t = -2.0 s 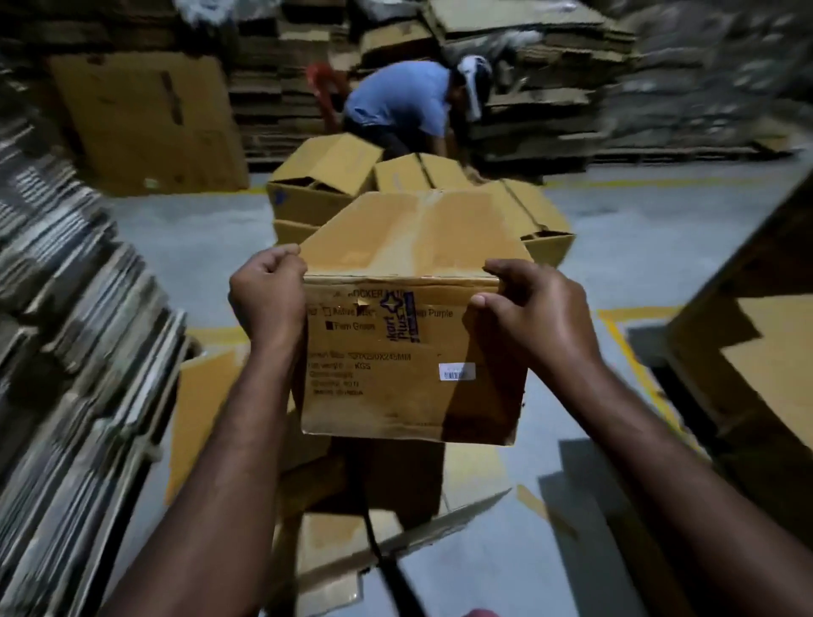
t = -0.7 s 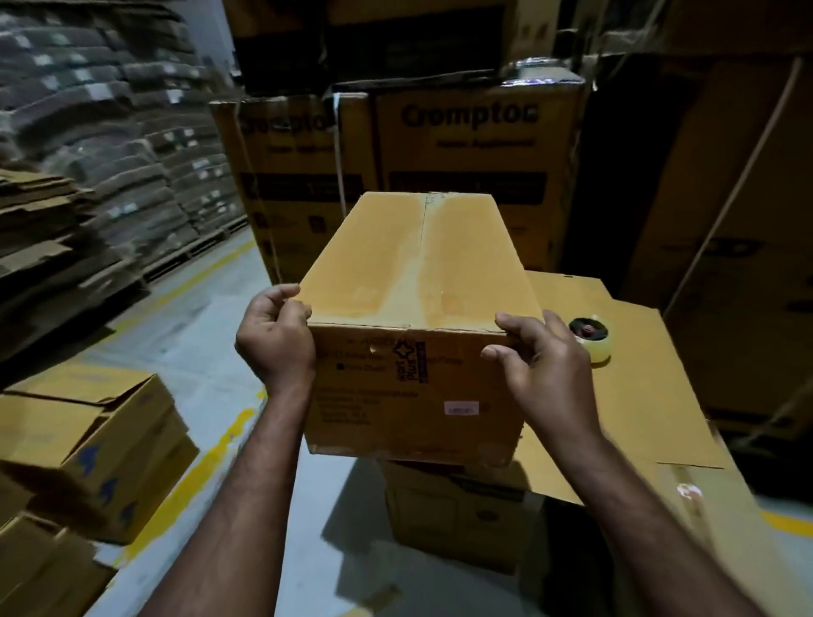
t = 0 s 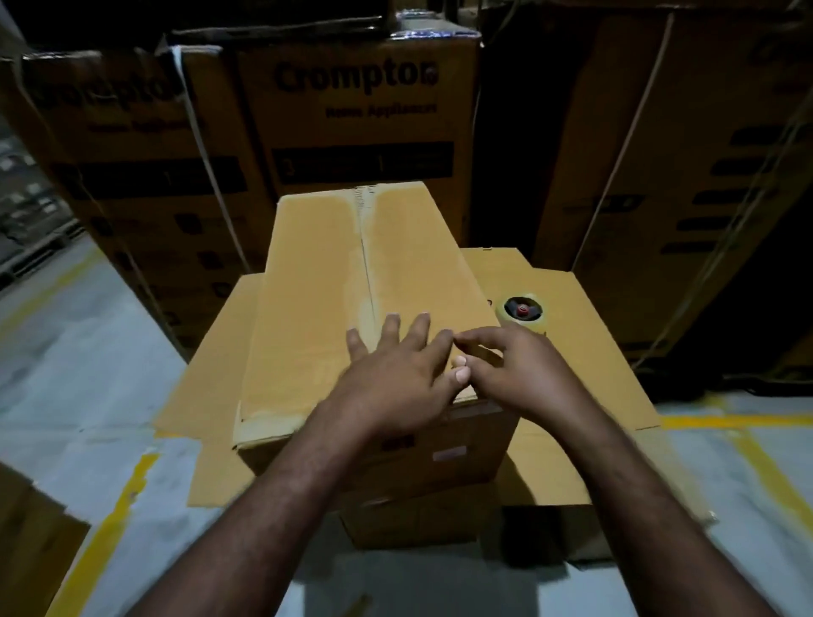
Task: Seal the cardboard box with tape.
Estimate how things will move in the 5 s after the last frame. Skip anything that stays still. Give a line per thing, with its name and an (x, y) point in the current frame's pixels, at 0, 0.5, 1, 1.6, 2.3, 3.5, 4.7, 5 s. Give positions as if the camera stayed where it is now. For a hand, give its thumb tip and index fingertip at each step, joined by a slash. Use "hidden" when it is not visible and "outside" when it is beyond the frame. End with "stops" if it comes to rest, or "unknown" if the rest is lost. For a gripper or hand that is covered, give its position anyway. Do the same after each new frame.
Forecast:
brown cardboard box: (368, 343) (357, 348) (355, 346) (396, 331) (396, 331) (396, 331) (391, 316) (393, 316)
red and black tape dispenser with tape roll: (518, 317) (510, 327) (511, 319) (430, 127) (380, 115) (374, 168) (360, 176) (356, 176)
left hand: (467, 365)/(449, 320) (495, 372)/(468, 306) (502, 372)/(471, 306) (310, 88)/(356, 159) (314, 139)/(311, 148) (343, 178)/(349, 180) (346, 195)/(349, 201) (344, 196)/(349, 201)
right hand: (457, 355)/(455, 330) (521, 347)/(514, 355) (507, 327)/(509, 333) (386, 217)/(417, 167) (341, 193)/(366, 143) (352, 208)/(375, 177) (342, 210)/(355, 172) (347, 209)/(351, 166)

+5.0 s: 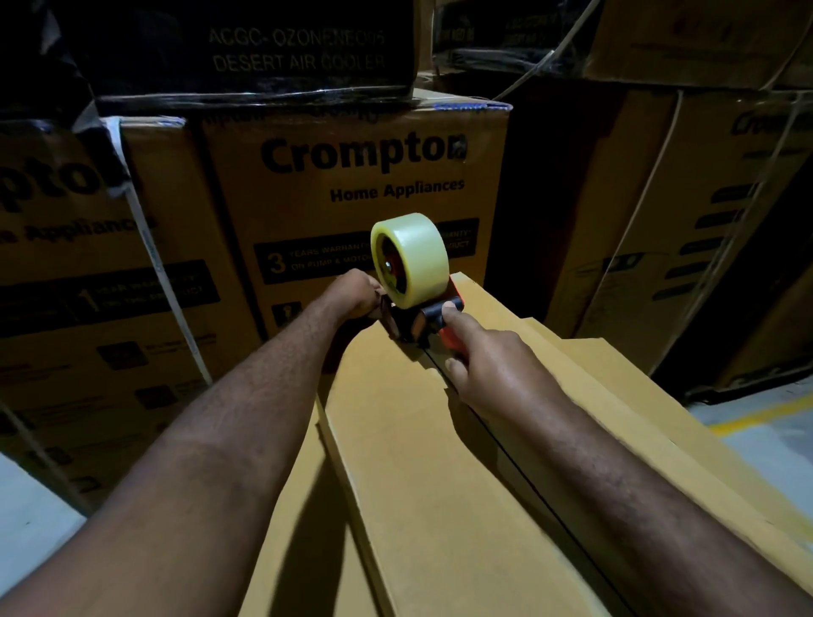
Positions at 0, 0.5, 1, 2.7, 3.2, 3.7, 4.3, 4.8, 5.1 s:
brown cardboard box: (489, 464) (504, 477) (511, 498) hidden hidden outside outside outside outside
red and black tape dispenser with tape roll: (414, 285) (477, 343) (484, 354) outside outside hidden hidden outside outside
left hand: (375, 302)/(381, 306) (397, 292)/(390, 285) (454, 365)/(447, 322) unknown
right hand: (451, 350)/(448, 288) (526, 430)/(522, 345) (532, 451)/(529, 363) outside unknown

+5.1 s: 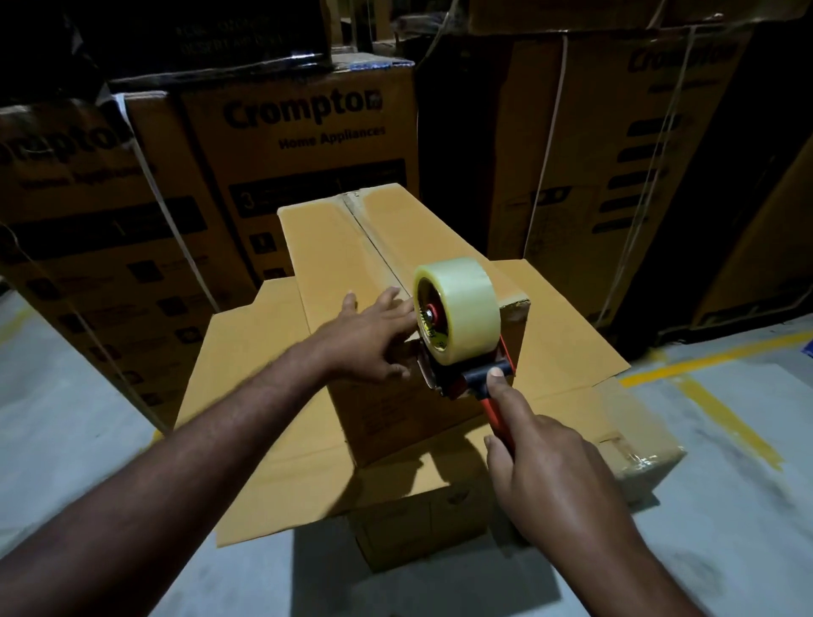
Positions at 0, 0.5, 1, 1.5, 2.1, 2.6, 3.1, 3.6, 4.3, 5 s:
brown cardboard box: (387, 318) (389, 315) (392, 321) (379, 317) (324, 317) (323, 281) (323, 281) (323, 281) (323, 281) (331, 293)
red and black tape dispenser with tape roll: (460, 337) (466, 342) (533, 322) (463, 227) (290, 159) (217, 171) (203, 256) (213, 258) (213, 275) (217, 285)
left hand: (410, 375)/(433, 310) (419, 344)/(438, 330) (453, 332)/(437, 333) (364, 353)/(378, 326) (307, 348)/(321, 330) (215, 228)/(272, 259) (202, 320)/(217, 317) (199, 327)/(207, 321) (199, 327)/(213, 324) unknown
right hand: (481, 423)/(500, 348) (484, 422)/(502, 353) (550, 403)/(570, 331) (475, 331)/(494, 251) (333, 255)/(330, 182) (286, 252)/(267, 186) (292, 317)/(260, 260) (295, 321)/(261, 264) (295, 336)/(260, 278) unknown

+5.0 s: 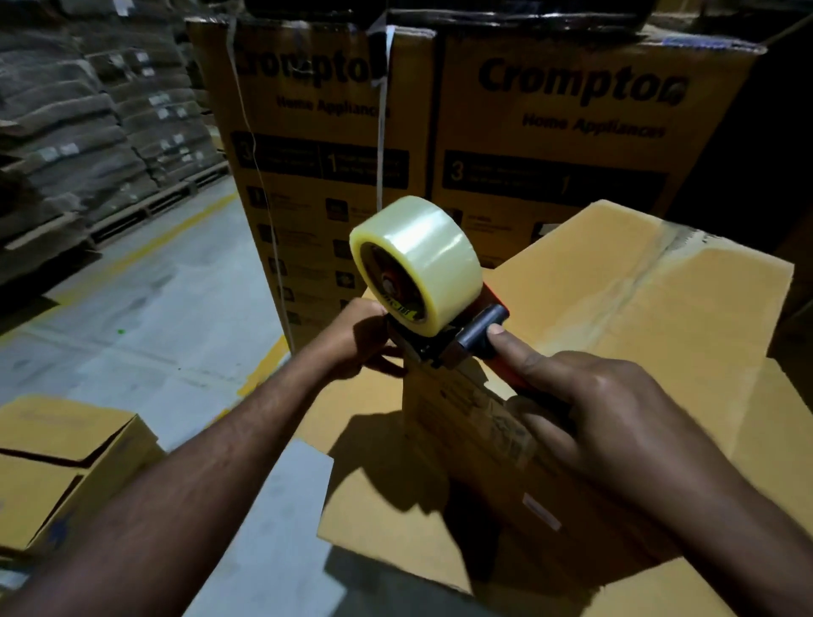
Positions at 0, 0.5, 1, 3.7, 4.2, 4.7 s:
brown cardboard box: (623, 394) (618, 402) (631, 396) hidden hidden (630, 379)
red and black tape dispenser with tape roll: (469, 313) (477, 333) (502, 339) (702, 463) (782, 543) (800, 590)

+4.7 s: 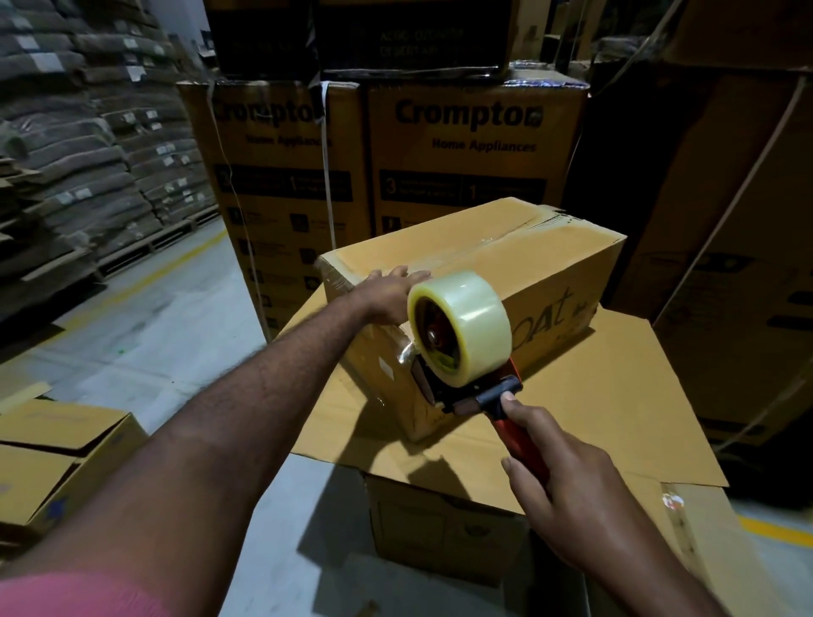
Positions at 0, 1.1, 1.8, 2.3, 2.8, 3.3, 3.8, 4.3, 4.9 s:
brown cardboard box: (470, 305) (465, 307) (464, 307) (463, 312) (472, 327) (451, 347) stops
red and black tape dispenser with tape roll: (464, 354) (453, 351) (467, 343) (501, 289) (457, 279) (528, 228) (627, 164) (641, 190) (646, 161)
left hand: (426, 323)/(428, 277) (421, 332)/(435, 314) (420, 326)/(424, 330) (433, 346)/(435, 304) (331, 338)/(359, 311) (450, 210)/(473, 275) (566, 217)/(570, 230) (584, 233)/(587, 232) (582, 189)/(589, 192)
right hand: (496, 457)/(501, 383) (462, 441)/(476, 385) (490, 420)/(496, 361) (527, 374)/(539, 304) (482, 363)/(492, 298) (533, 336)/(560, 262) (613, 266)/(651, 203) (637, 265)/(660, 217) (648, 232)/(668, 188)

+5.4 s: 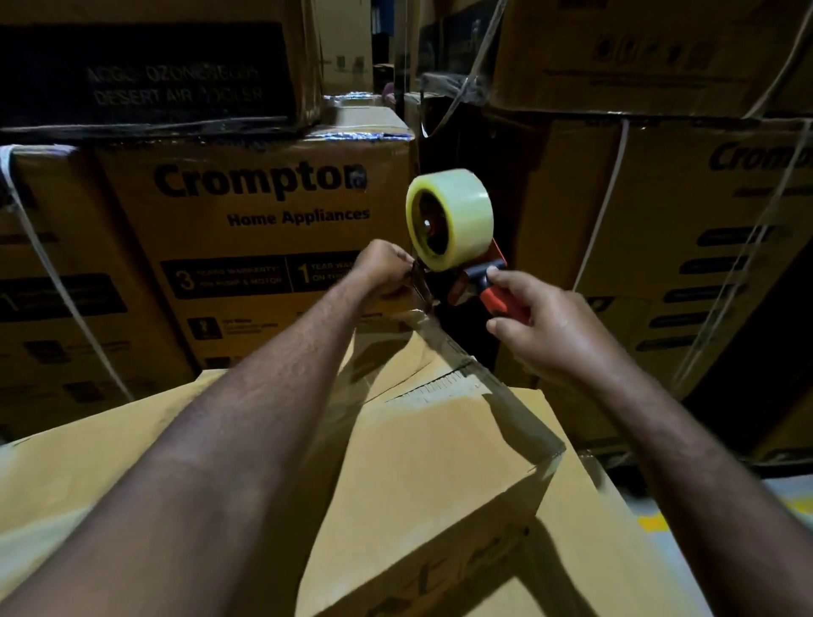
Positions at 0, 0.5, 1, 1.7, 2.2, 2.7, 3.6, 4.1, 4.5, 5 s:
brown cardboard box: (318, 502) (318, 502) (326, 495) (318, 497) (308, 498) (300, 495) (306, 490) (310, 489) (284, 488) (241, 491)
red and black tape dispenser with tape roll: (455, 247) (441, 271) (437, 281) (475, 306) (496, 318) (515, 323) (568, 366) (622, 405) (595, 392) (534, 396)
left hand: (407, 269)/(416, 273) (403, 296)/(410, 300) (402, 308)/(403, 314) (423, 309)/(412, 323) (427, 316)/(420, 312) (452, 330)/(437, 312) (483, 362)/(479, 352) (505, 356)/(496, 352) (506, 484)/(516, 390) (458, 465)/(475, 385)
right hand: (491, 319)/(494, 261) (469, 329)/(474, 278) (471, 334)/(469, 286) (514, 369)/(509, 312) (536, 389)/(531, 326) (559, 391)/(551, 329) (636, 457)/(613, 380) (707, 521)/(682, 422) (667, 506)/(648, 408) (582, 505)/(577, 411)

